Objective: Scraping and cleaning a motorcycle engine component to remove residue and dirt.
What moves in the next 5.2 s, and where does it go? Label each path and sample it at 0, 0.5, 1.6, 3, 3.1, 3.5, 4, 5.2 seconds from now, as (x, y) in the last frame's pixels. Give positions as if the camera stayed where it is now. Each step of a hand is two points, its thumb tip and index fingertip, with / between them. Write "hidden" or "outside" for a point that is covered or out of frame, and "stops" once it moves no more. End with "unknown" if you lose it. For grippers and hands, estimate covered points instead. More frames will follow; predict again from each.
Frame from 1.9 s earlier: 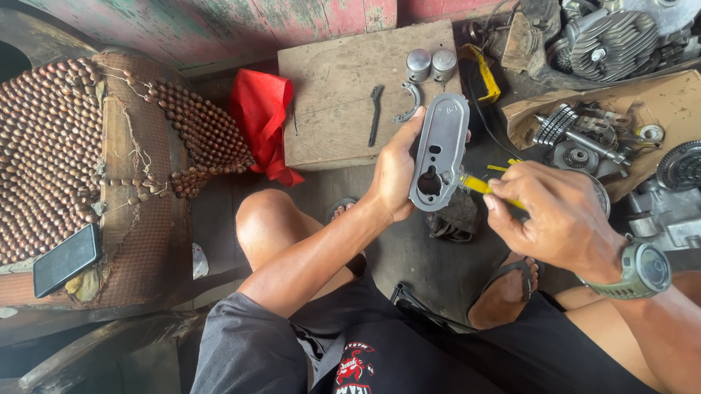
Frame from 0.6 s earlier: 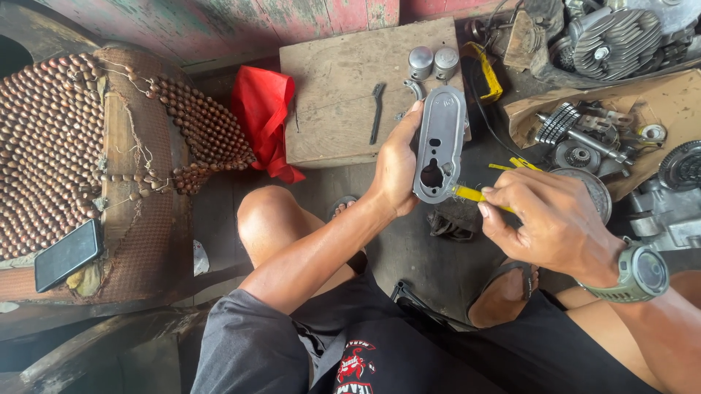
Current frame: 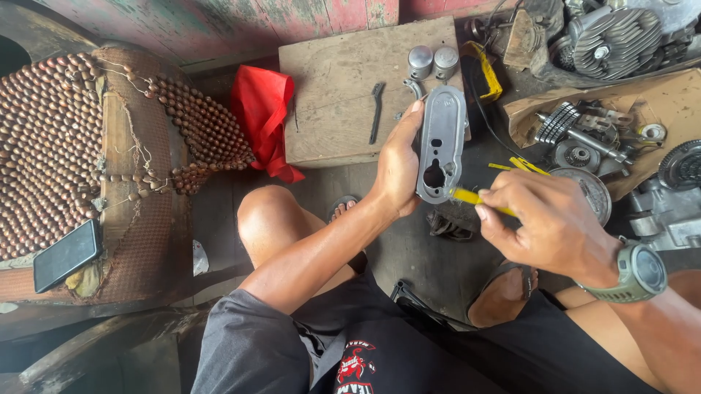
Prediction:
oval grey metal engine component: (441, 144) (442, 142) (453, 157) (461, 169) (460, 169) (461, 169) (465, 174) (465, 178)
yellow-handled cleaning brush: (502, 206) (504, 202) (517, 184) (525, 180) (532, 167) (538, 165) (534, 174) (538, 171)
left hand: (418, 105)/(449, 104) (417, 104)/(446, 95) (433, 115)/(462, 98) (446, 126)/(476, 110) (446, 127)/(475, 108) (446, 127)/(477, 110) (452, 129)/(480, 114) (455, 133)/(484, 119)
right hand: (484, 204)/(496, 203) (489, 201)/(502, 200) (485, 196)/(492, 190) (491, 190)/(497, 189) (501, 178)/(510, 174) (507, 172)/(516, 170) (496, 187)/(506, 182) (502, 180)/(514, 178)

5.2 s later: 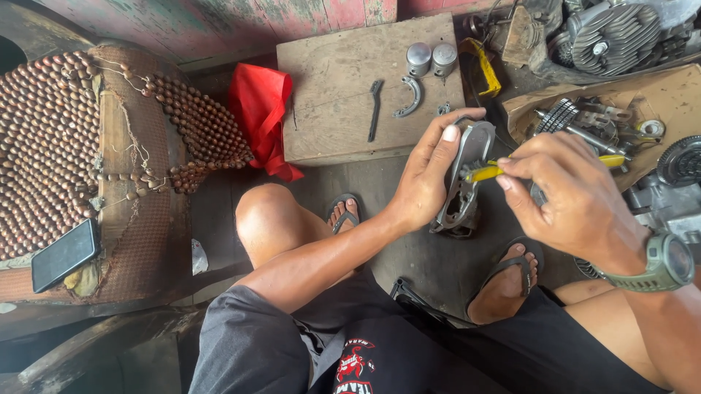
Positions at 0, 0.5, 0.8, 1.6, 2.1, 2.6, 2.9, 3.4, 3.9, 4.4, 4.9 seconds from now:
yellow-handled cleaning brush: (537, 166) (552, 155) (544, 161) (555, 156) (549, 159) (548, 159) (548, 161) (550, 150) (541, 141) (543, 143) (540, 148)
left hand: (453, 129)/(482, 115) (445, 123)/(475, 109) (453, 127)/(481, 113) (452, 125)/(483, 115) (463, 130)/(490, 115) (462, 126)/(491, 114) (463, 128)/(494, 118) (457, 122)/(488, 112) (455, 116)/(481, 105) (465, 117)/(492, 105) (461, 116)/(491, 107)
right hand: (500, 176)/(512, 174) (523, 157)/(529, 151) (513, 167)/(520, 158) (525, 159)/(532, 153) (518, 165)/(525, 156) (518, 165)/(523, 155) (514, 166)/(520, 160) (519, 154)/(522, 147) (514, 146)/(518, 140) stops

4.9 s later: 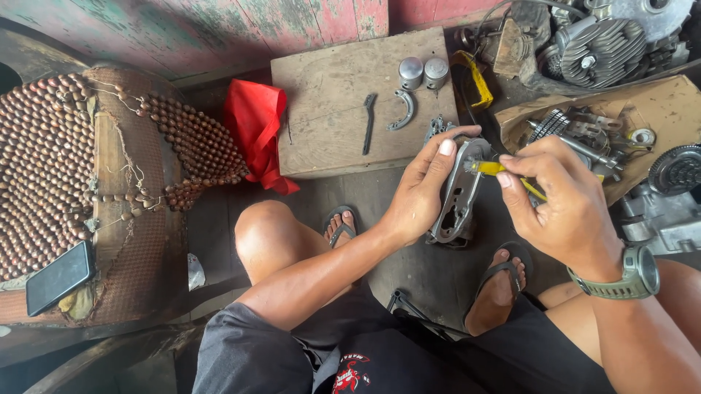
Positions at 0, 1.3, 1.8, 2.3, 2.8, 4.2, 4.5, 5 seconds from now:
yellow-handled cleaning brush: (528, 173) (530, 175) (525, 184) (531, 177) (527, 186) stops
left hand: (450, 143)/(480, 132) (454, 148)/(486, 143) (448, 144)/(479, 136) (457, 151)/(488, 146) (452, 145)/(483, 138) stops
right hand: (507, 173)/(511, 166) (513, 174)/(518, 164) (498, 185)/(504, 178) (515, 175)/(521, 166) (498, 187)/(505, 181) stops

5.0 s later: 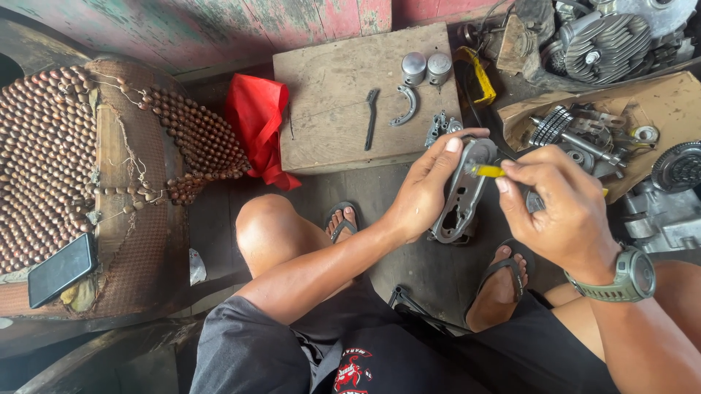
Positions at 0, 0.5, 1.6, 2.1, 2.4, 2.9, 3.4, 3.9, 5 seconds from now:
right hand: (506, 179)/(511, 172) (517, 171)/(523, 163) (507, 179)/(514, 173) (508, 177)/(516, 172) (507, 179)/(514, 173) (520, 171)/(525, 163) (506, 179)/(513, 173) (521, 171)/(527, 163) (516, 176)/(520, 171)

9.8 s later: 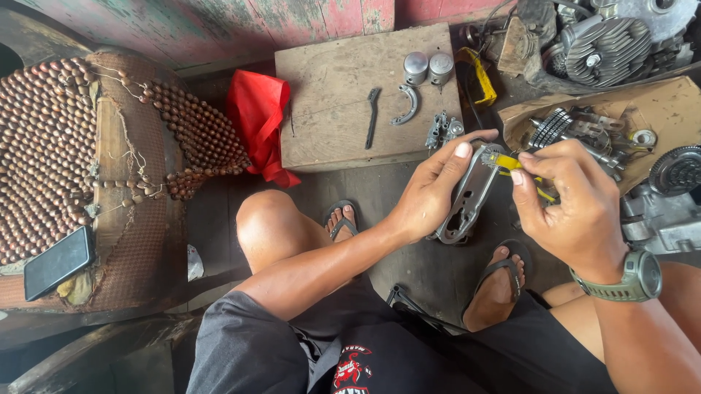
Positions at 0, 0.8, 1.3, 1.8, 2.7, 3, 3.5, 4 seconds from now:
oval grey metal engine component: (470, 193) (465, 185) (466, 186) (466, 188) (472, 185) (472, 182) (471, 172) (474, 179)
yellow-handled cleaning brush: (539, 175) (530, 180) (529, 181) (530, 180) (529, 183) (527, 182) (519, 185) (524, 181)
left hand: (466, 146)/(497, 136) (459, 138)/(490, 126) (461, 140)/(491, 130) (463, 141)/(492, 128) (463, 150)/(488, 122) (462, 148)/(487, 120) (459, 143)/(481, 111) (466, 149)/(487, 117)
right hand: (523, 169)/(530, 165) (506, 176)/(516, 172) (506, 177)/(516, 176) (511, 174)/(521, 173) (512, 174)/(523, 171) (510, 173)/(525, 170) (505, 176)/(517, 172) (511, 173)/(526, 165)

